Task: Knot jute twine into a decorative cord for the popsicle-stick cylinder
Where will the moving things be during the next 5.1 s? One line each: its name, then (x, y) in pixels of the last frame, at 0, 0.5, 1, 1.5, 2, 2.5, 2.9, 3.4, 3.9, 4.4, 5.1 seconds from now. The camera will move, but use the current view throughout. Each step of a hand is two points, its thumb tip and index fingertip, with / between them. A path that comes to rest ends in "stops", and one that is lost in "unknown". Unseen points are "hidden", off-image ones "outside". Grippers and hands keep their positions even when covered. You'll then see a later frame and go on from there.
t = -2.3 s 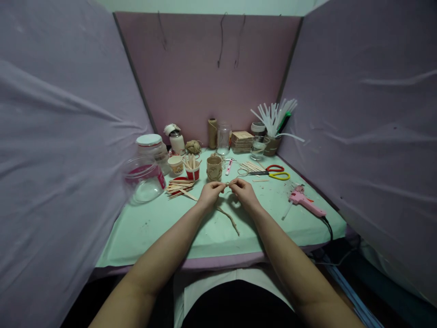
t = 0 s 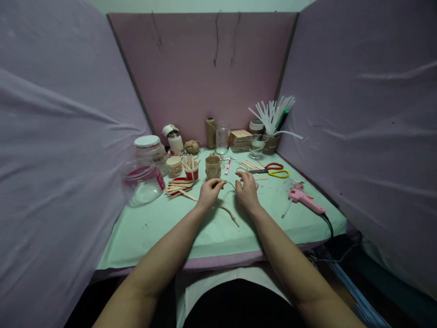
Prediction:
right hand: (237, 181)/(234, 176) (228, 183)/(228, 184) (231, 180)/(230, 183) (231, 180)/(231, 182) (229, 181)/(229, 183) (229, 182)/(228, 184) (229, 182)/(231, 180) (229, 182)/(233, 180) (228, 185)/(233, 180) stops

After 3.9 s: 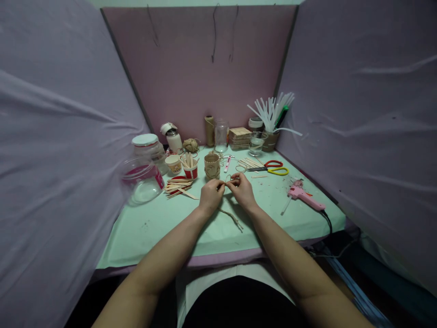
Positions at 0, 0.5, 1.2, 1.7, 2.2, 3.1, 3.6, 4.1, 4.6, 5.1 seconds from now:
right hand: (227, 183)/(232, 178) (227, 182)/(232, 178) (229, 182)/(230, 180) (227, 183)/(225, 185) (227, 182)/(226, 184) (226, 184)/(225, 185) (227, 182)/(226, 184) (231, 180)/(230, 184) (226, 184)/(226, 183) (230, 181)/(231, 183)

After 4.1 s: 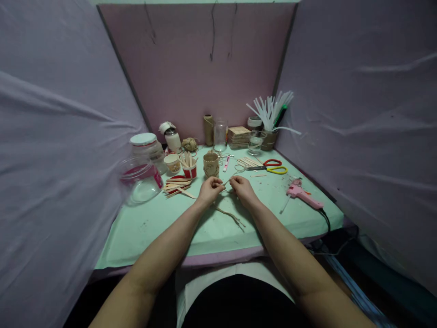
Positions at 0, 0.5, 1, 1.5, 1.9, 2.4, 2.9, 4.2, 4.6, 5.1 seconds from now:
left hand: (226, 187)/(222, 183) (227, 187)/(221, 183) (230, 185)/(222, 181) (229, 184)/(222, 182) (224, 184)/(221, 182) (226, 183)/(223, 184) (230, 186)/(227, 187) (225, 181)/(226, 187) (223, 180)/(226, 183) (222, 177)/(221, 181)
right hand: (230, 179)/(230, 183) (226, 183)/(226, 183) (230, 181)/(230, 183) (229, 184)/(227, 175) (226, 182)/(226, 184) (229, 178)/(228, 182) (228, 179)/(228, 183) (228, 178)/(228, 182) (232, 177)/(228, 173) (226, 180)/(224, 183)

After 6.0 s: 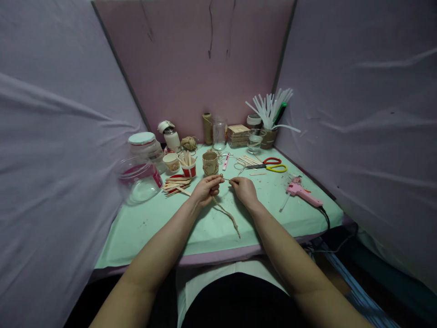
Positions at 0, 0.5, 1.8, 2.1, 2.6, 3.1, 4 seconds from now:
left hand: (222, 179)/(222, 177) (225, 181)/(224, 180) (223, 181)/(224, 183) (221, 181)/(223, 183) (220, 182)/(223, 185) (221, 180)/(223, 183) (219, 185)/(219, 190)

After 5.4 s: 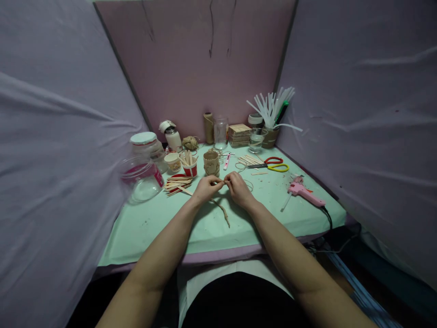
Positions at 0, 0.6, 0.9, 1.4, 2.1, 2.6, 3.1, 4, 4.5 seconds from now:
right hand: (226, 180)/(224, 183) (226, 177)/(225, 180) (225, 178)/(225, 181) (226, 179)/(226, 182) (224, 180)/(226, 182) (225, 179)/(225, 182) (223, 180)/(224, 182) (231, 173)/(232, 179) (228, 179)/(228, 179)

